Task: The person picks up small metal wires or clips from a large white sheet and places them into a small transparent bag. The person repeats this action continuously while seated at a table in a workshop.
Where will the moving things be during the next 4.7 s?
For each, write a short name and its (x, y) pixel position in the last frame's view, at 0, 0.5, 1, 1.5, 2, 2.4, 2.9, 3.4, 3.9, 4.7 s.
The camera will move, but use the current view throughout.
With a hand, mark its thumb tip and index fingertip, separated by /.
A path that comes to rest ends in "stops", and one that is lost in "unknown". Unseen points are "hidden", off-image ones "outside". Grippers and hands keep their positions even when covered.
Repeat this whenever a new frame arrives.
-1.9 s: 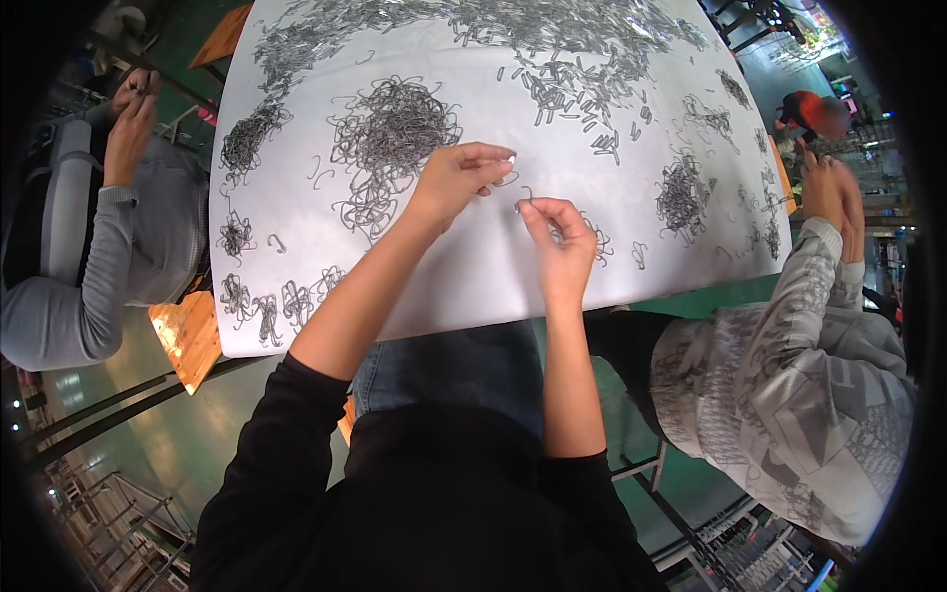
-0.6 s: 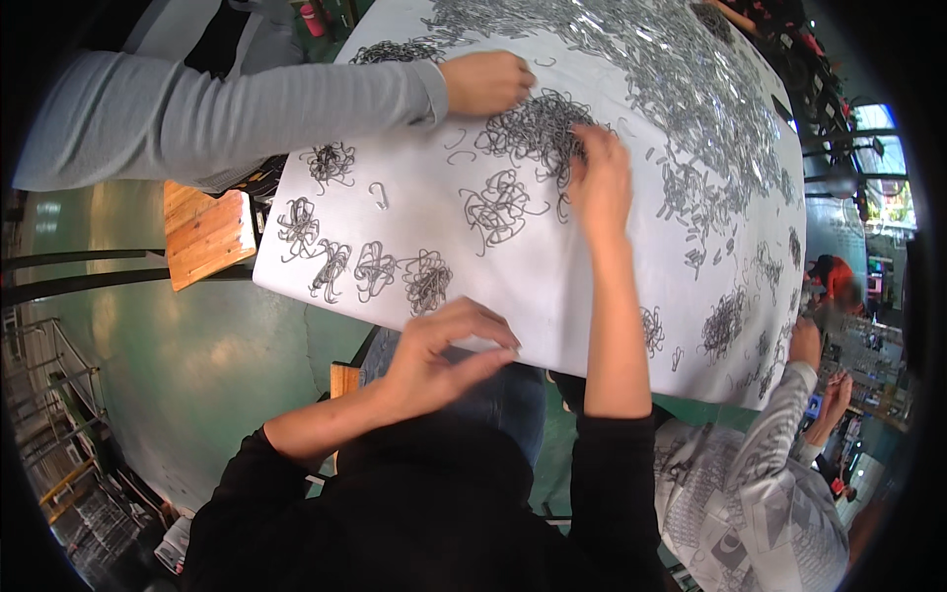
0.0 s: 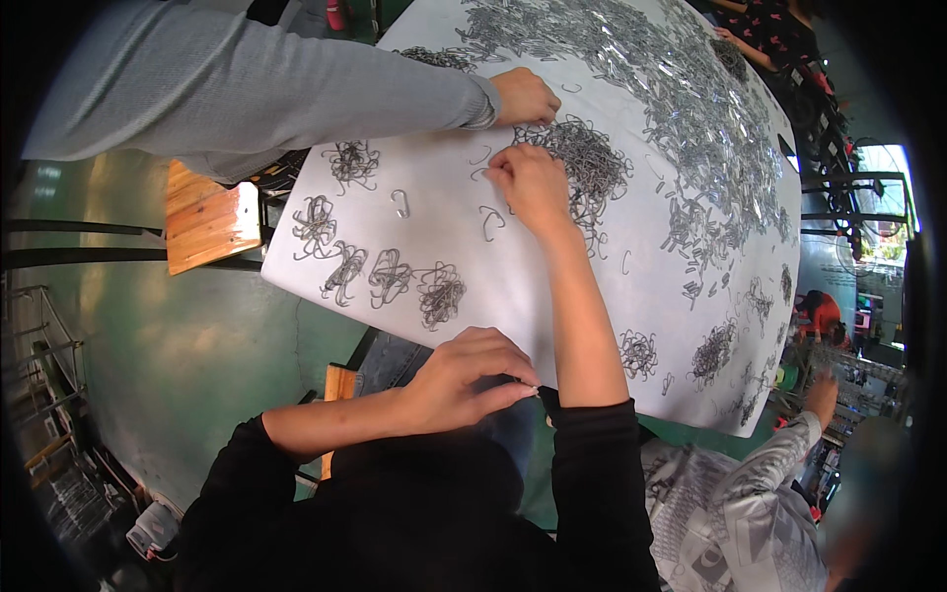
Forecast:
chain of linked metal hooks and clips: (536, 391) (560, 335) (620, 331) (684, 333) (660, 302) (644, 267) (585, 196) (623, 250) (695, 308) (719, 364)
small flat metal clip: hidden hidden hidden (639, 161) (654, 235) (657, 255) hidden hidden hidden hidden
left hand: (523, 393)/(530, 382) (549, 341)/(552, 331) (602, 335)/(616, 316) (648, 184)/(650, 178) (653, 238)/(648, 232) (651, 255)/(650, 249) (587, 197)/(584, 189) (617, 255)/(623, 243) (634, 254)/(651, 225) (668, 233)/(677, 217)
right hand: (496, 173)/(499, 168) (602, 302)/(601, 296) (627, 338)/(631, 335) (677, 336)/(683, 337) (658, 307)/(665, 307) (636, 276)/(645, 274) (589, 235)/(593, 237) (653, 279)/(670, 278) (706, 320)/(725, 331) (729, 382)/(749, 395)

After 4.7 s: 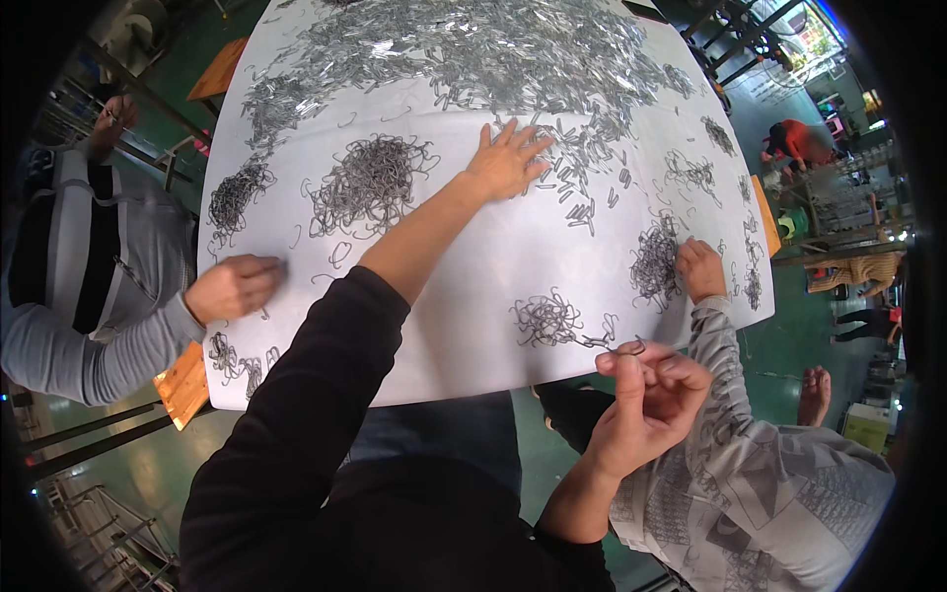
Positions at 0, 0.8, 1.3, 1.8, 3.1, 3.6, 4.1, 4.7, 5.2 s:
chain of linked metal hooks and clips: (595, 342) (540, 450) (490, 457) (472, 425) (439, 421) (460, 417) stops
left hand: (538, 165)/(542, 141) (490, 263)/(495, 253) (487, 263)/(492, 251) (468, 392)/(474, 382) (433, 425)/(431, 419) (451, 422)/(453, 413) (450, 356)/(456, 344) (458, 267)/(460, 258) (459, 413)/(461, 404)
right hand: (622, 359)/(663, 364) (561, 473)/(605, 481) (507, 464)/(530, 468) (480, 431)/(494, 434) (342, 261)/(344, 254) (473, 429)/(493, 415) (485, 434)/(506, 442) (478, 423)/(494, 431) (465, 420)/(477, 430)

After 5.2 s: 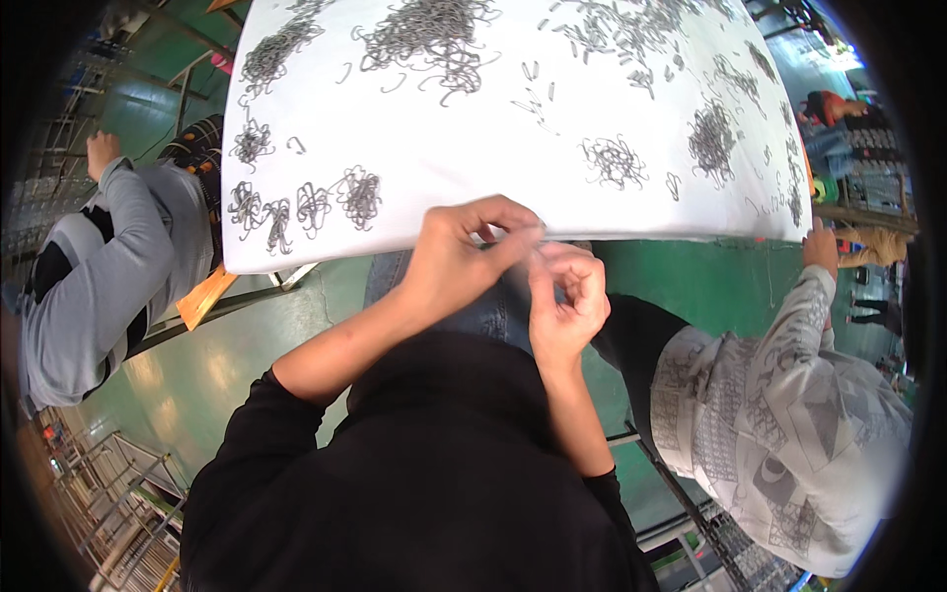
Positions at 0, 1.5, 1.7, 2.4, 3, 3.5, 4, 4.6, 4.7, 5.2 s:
chain of linked metal hooks and clips: (536, 246) (521, 242) (535, 247) (515, 253) (524, 252) (513, 243) (518, 242) (524, 248) (521, 248) (530, 254)
left hand: (530, 236)/(532, 227) (510, 251)/(517, 232) (520, 260)/(530, 238) (522, 179)/(521, 173) (515, 260)/(519, 244) (505, 252)/(506, 242) (508, 250)/(508, 239) (512, 251)/(516, 237) (510, 219)/(515, 203) (539, 152)/(536, 143)
right hand: (533, 255)/(548, 263) (544, 252)/(575, 245) (545, 257)/(573, 254) (533, 266)/(556, 267) (526, 265)/(543, 261) (438, 70)/(442, 66) (531, 187)/(543, 178) (539, 253)/(562, 254) (543, 260)/(567, 261) (541, 266)/(561, 269)

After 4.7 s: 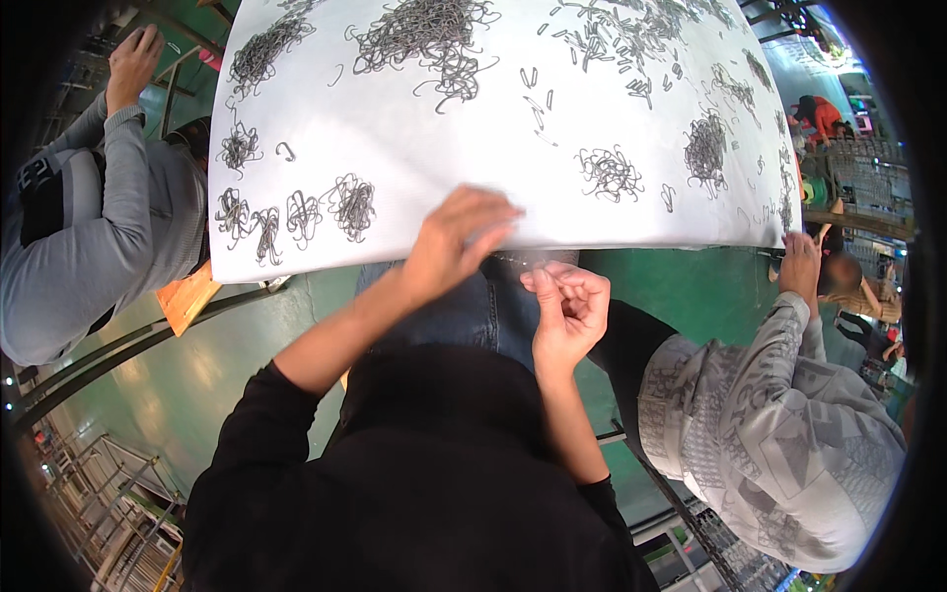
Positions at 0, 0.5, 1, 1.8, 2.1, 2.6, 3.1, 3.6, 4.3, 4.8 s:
chain of linked metal hooks and clips: (516, 263) (525, 269) (527, 271) hidden hidden (523, 263) (522, 270) (527, 276) (534, 281) (536, 280)
small flat metal clip: (549, 142) (543, 149) (540, 260) hidden hidden hidden hidden hidden hidden hidden
left hand: (504, 232)/(510, 217) (535, 162)/(532, 153) (524, 261)/(522, 250) (547, 250)/(547, 243) (522, 257)/(524, 248) (515, 272)/(516, 263) (513, 277)/(513, 269) (521, 277)/(522, 268) (522, 280)/(525, 255) (535, 121)/(527, 112)
right hand: (538, 276)/(561, 278) (535, 281)/(555, 285) (530, 278)/(545, 285) (525, 102)/(533, 90) (455, 89)/(452, 68) (437, 92)/(434, 84) (480, 75)/(484, 71) (486, 118)/(486, 124) (553, 287)/(571, 286) (550, 298)/(566, 306)

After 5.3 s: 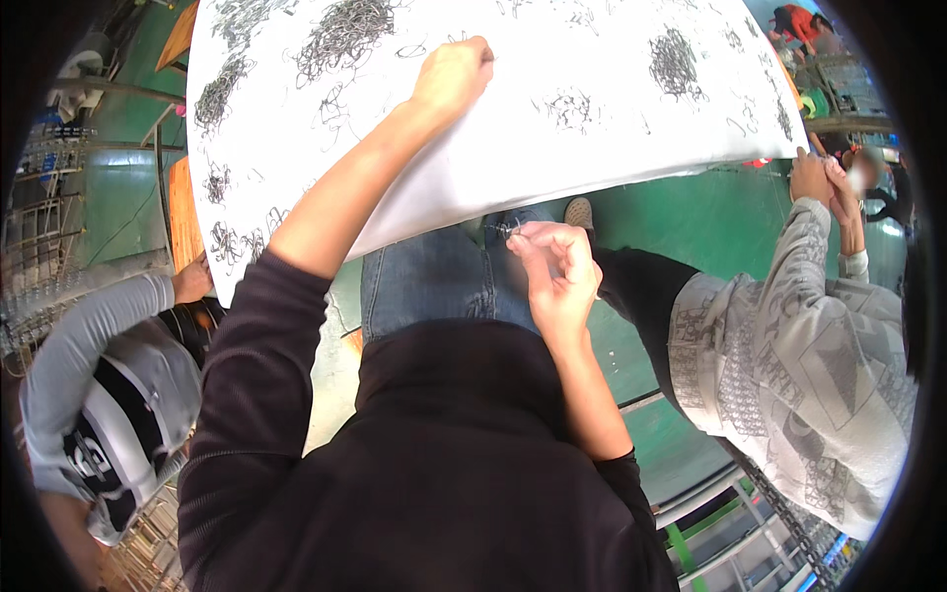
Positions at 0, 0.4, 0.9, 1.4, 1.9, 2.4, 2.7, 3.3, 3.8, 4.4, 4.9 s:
chain of linked metal hooks and clips: (506, 232) (502, 223) (492, 225) (484, 226) (500, 227) (500, 227) (495, 232) (500, 219) (489, 228) (500, 218) (498, 208)
curved wire hook: (390, 114) (390, 114) (390, 114) (447, 113) (500, 210) hidden hidden hidden hidden hidden hidden
curved wire hook: (411, 50) (411, 50) (411, 50) (411, 50) (411, 50) (411, 50) (411, 50) (411, 50) (411, 50) (439, 56) (473, 79)
curved wire hook: hidden hidden hidden hidden hidden hidden hidden hidden hidden (443, 77) (461, 105)
small flat metal clip: hidden hidden hidden (469, 75) (469, 75) (480, 75) (488, 80) (494, 200) hidden hidden hidden
left hand: (483, 70)/(484, 62) (497, 212)/(501, 200) (479, 235)/(482, 220) (475, 235)/(478, 220) (490, 235)/(496, 212) (477, 74)/(479, 70) (486, 89)/(480, 83) (489, 213)/(491, 200) (480, 238)/(475, 225) (491, 232)/(490, 217) (490, 216)/(491, 202)
right hand: (520, 237)/(532, 240) (509, 232)/(520, 230) (466, 132)/(469, 130) (464, 120)/(472, 113) (519, 229)/(544, 219) (525, 241)/(549, 241) (514, 240)/(537, 243) (505, 232)/(526, 234) (474, 85)/(476, 81) (454, 59)/(459, 56) (487, 91)/(492, 90)

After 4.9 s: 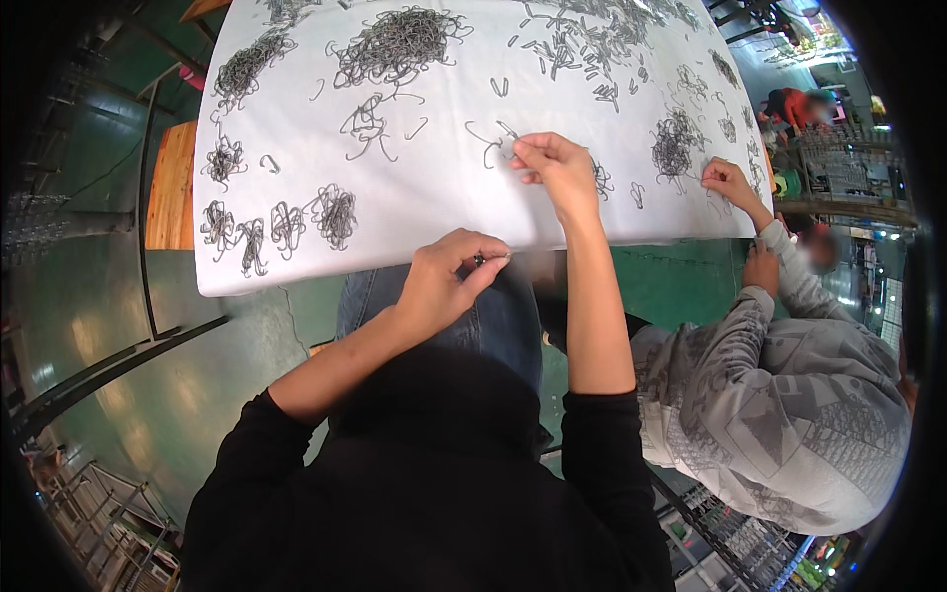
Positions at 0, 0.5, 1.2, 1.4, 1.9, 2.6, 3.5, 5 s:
chain of linked metal hooks and clips: (507, 258) (521, 265) (509, 265) (505, 258) (508, 262) (504, 241) (517, 277) (527, 271)
curved wire hook: (507, 132) (536, 264) hidden hidden hidden hidden hidden hidden
left hand: (500, 263)/(502, 251) (503, 267)/(513, 250) (490, 130)/(497, 124) (482, 135)/(483, 128) (498, 254)/(505, 244) (485, 240)/(492, 231) (507, 280)/(511, 272) (628, 97)/(633, 75)
right hand: (514, 145)/(517, 144) (538, 265)/(566, 249) (514, 275)/(536, 284) (506, 270)/(528, 278) (500, 281)/(525, 282) (502, 270)/(516, 268) (495, 152)/(495, 141) (523, 297)/(546, 295)

